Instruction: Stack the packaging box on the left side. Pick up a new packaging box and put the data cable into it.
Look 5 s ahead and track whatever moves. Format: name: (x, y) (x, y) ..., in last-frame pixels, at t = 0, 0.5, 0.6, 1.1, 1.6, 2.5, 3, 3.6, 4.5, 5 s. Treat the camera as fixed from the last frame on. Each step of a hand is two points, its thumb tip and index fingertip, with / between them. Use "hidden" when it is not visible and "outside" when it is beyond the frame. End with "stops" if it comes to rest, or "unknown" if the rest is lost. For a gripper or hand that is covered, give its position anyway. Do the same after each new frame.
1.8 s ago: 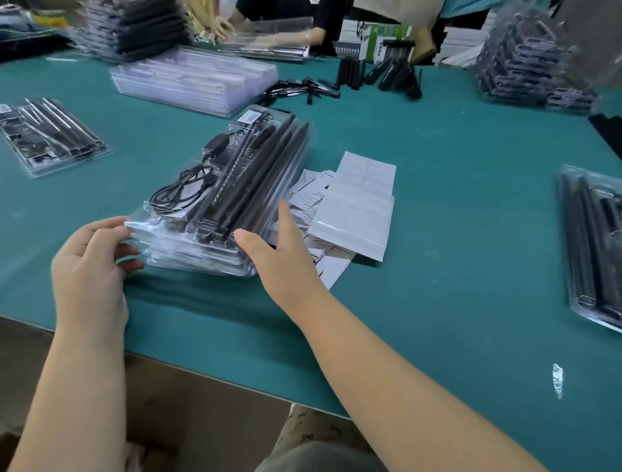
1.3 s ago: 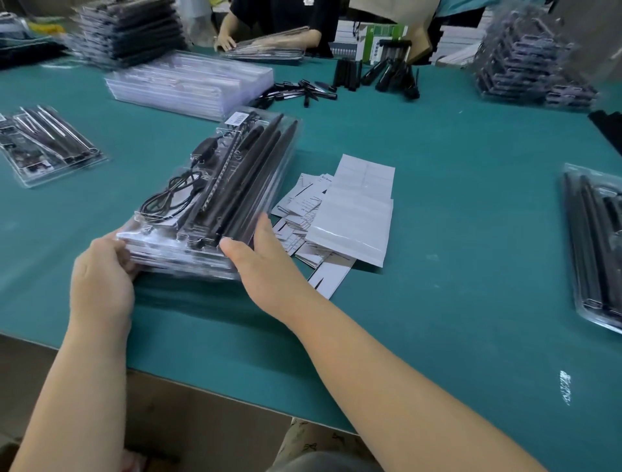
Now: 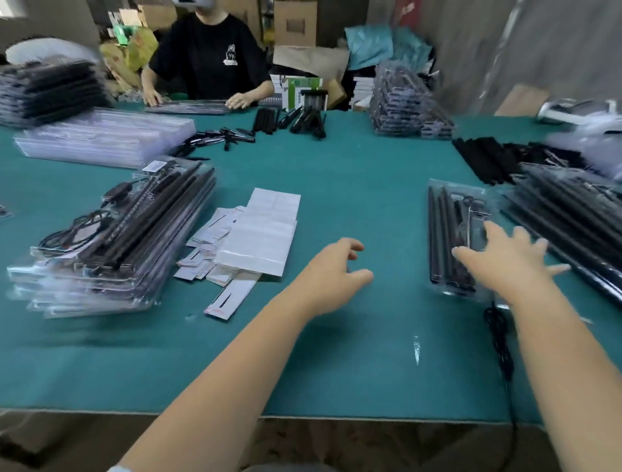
clear packaging box with black rods: (459, 236) (454, 238) (439, 236) (347, 221) (342, 225) (352, 215) stops
black USB data cable: (500, 341) (500, 341) (500, 341) (500, 341) (500, 341) (383, 279) (377, 257) (373, 258) (368, 247) (356, 249)
left hand: (370, 270)/(364, 245) (427, 261)/(416, 259) (422, 259)/(411, 257) (318, 239)/(312, 233) (336, 257)/(332, 237) (359, 277)/(362, 252) (359, 274)/(360, 247) (354, 271)/(361, 249) (359, 267)/(354, 268) (371, 259)/(372, 259)
right hand: (456, 248)/(485, 225) (478, 261)/(503, 251) (478, 254)/(487, 241) (381, 235)/(375, 222) (376, 245)/(372, 232) (396, 270)/(411, 289) (398, 234)/(385, 229) (403, 238)/(394, 239) (406, 239)/(416, 212) (375, 245)/(372, 217)

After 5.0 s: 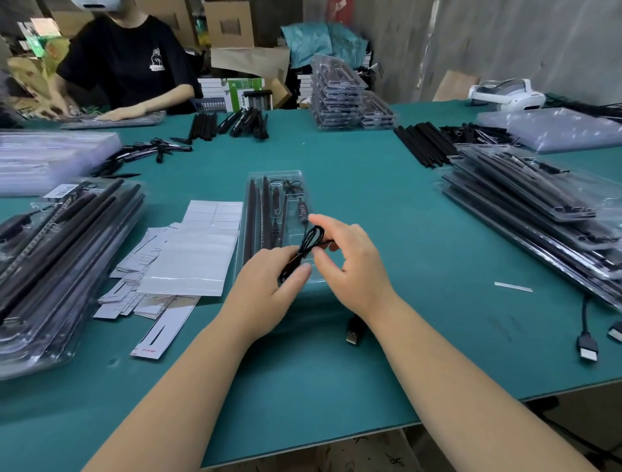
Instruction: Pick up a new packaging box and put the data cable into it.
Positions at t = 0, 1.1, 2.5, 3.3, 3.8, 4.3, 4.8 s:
black USB data cable: (302, 253) (301, 254) (282, 243) (277, 253) (281, 242) (293, 248) (310, 244)
left hand: (311, 264)/(315, 262) (301, 253)/(311, 256) (277, 229)/(283, 210) (259, 229)/(271, 221) (280, 237)/(287, 226) (295, 252)/(290, 216) (313, 277)/(314, 263)
right hand: (316, 247)/(310, 217) (312, 239)/(311, 232) (280, 263)/(294, 280) (290, 261)/(277, 239) (289, 257)/(281, 264) (294, 255)/(286, 270) (309, 248)/(298, 260)

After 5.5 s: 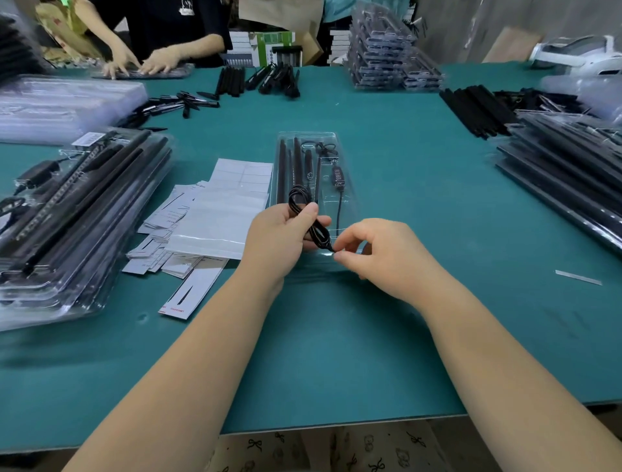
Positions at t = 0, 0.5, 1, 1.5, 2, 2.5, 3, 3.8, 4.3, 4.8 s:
clear packaging box with black rods: (309, 185) (309, 185) (309, 185) (309, 185) (309, 185) (309, 185) (309, 185) (307, 200) (301, 200) (300, 201)
black USB data cable: (310, 219) (327, 217) (337, 219) (341, 212) (356, 215) (372, 223) (386, 241) (401, 229) (415, 216) (367, 245)
left hand: (311, 204)/(319, 216) (331, 209)/(333, 217) (332, 212)/(349, 205) (336, 213)/(353, 217) (352, 235)/(362, 193) (357, 244)/(364, 219) (350, 247)/(339, 213) (329, 222)/(316, 235) (362, 235)/(365, 236) (362, 244)/(369, 245)
right hand: (332, 253)/(332, 253) (359, 239)/(348, 223) (345, 221)/(346, 191) (339, 222)/(355, 207) (349, 220)/(350, 208) (347, 221)/(347, 220) (384, 206)/(390, 218) (414, 202)/(413, 207) (437, 194)/(436, 194) (357, 204)/(363, 227)

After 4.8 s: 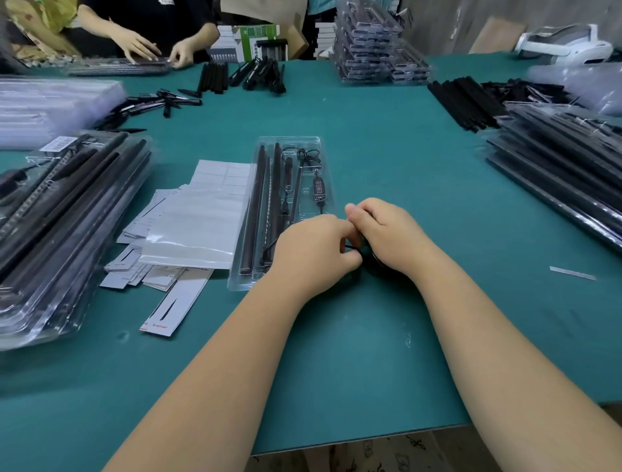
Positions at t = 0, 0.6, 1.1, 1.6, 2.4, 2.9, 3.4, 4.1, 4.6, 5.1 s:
black USB data cable: (358, 248) (368, 257) (361, 235) (364, 209) (364, 227) (358, 225) (361, 227) (358, 229) (357, 232) (363, 213)
left hand: (353, 247)/(360, 248) (350, 245)/(355, 228) (351, 228)/(361, 216) (349, 221)/(348, 219) (357, 232)/(363, 209) (363, 230)/(370, 205) (362, 234)/(355, 223) (365, 231)/(361, 234) (362, 231)/(360, 234) (357, 225)/(359, 233)
right hand: (346, 206)/(354, 229) (357, 211)/(359, 214) (355, 213)/(354, 226) (359, 210)/(352, 196) (393, 183)/(386, 214) (371, 166)/(350, 207) (356, 171)/(351, 202) (364, 170)/(360, 217) (361, 173)/(358, 220) (348, 200)/(352, 209)

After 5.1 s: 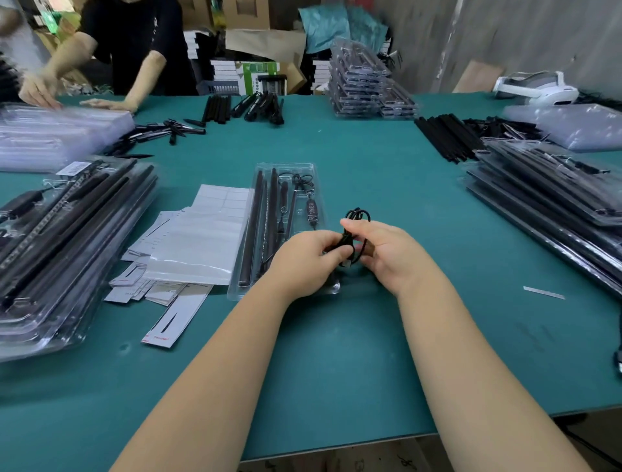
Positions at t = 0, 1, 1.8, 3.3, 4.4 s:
black USB data cable: (353, 235) (352, 233) (345, 236) (326, 250) (313, 251)
left hand: (347, 245)/(349, 253) (363, 256)/(331, 215) (327, 247)/(312, 229) (330, 251)/(312, 227) (318, 289)/(312, 237)
right hand: (339, 223)/(342, 231) (349, 221)/(341, 232) (340, 222)/(334, 229) (331, 256)/(322, 252) (319, 249)/(321, 229)

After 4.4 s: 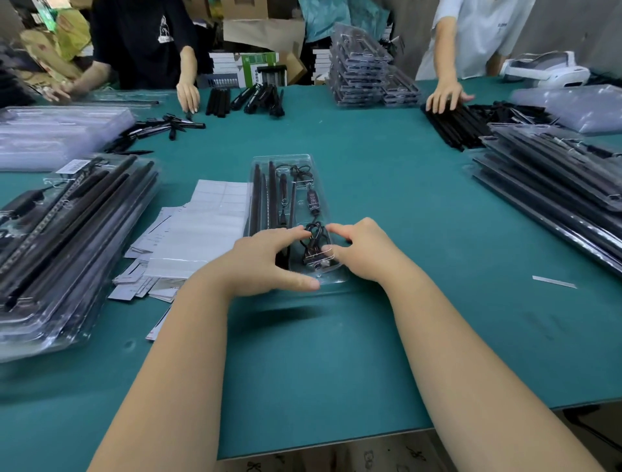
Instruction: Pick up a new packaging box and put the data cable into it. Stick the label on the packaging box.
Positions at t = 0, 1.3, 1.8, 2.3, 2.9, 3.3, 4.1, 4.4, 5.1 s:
small white label card: hidden hidden hidden (169, 185) (337, 236) (347, 218) (349, 252) (332, 238) (343, 261)
left hand: (321, 283)/(315, 230) (157, 213)/(162, 213) (152, 234)/(154, 245) (160, 183)/(144, 200) (324, 248)/(332, 244) (347, 285)/(342, 236) (331, 245)/(326, 225) stops
right hand: (322, 243)/(324, 222) (334, 252)/(340, 252) (335, 253)/(340, 254) (332, 249)/(332, 211) (332, 254)/(324, 218) (343, 251)/(342, 205) (342, 254)/(344, 247) (326, 242)/(337, 224) (341, 244)/(337, 251)

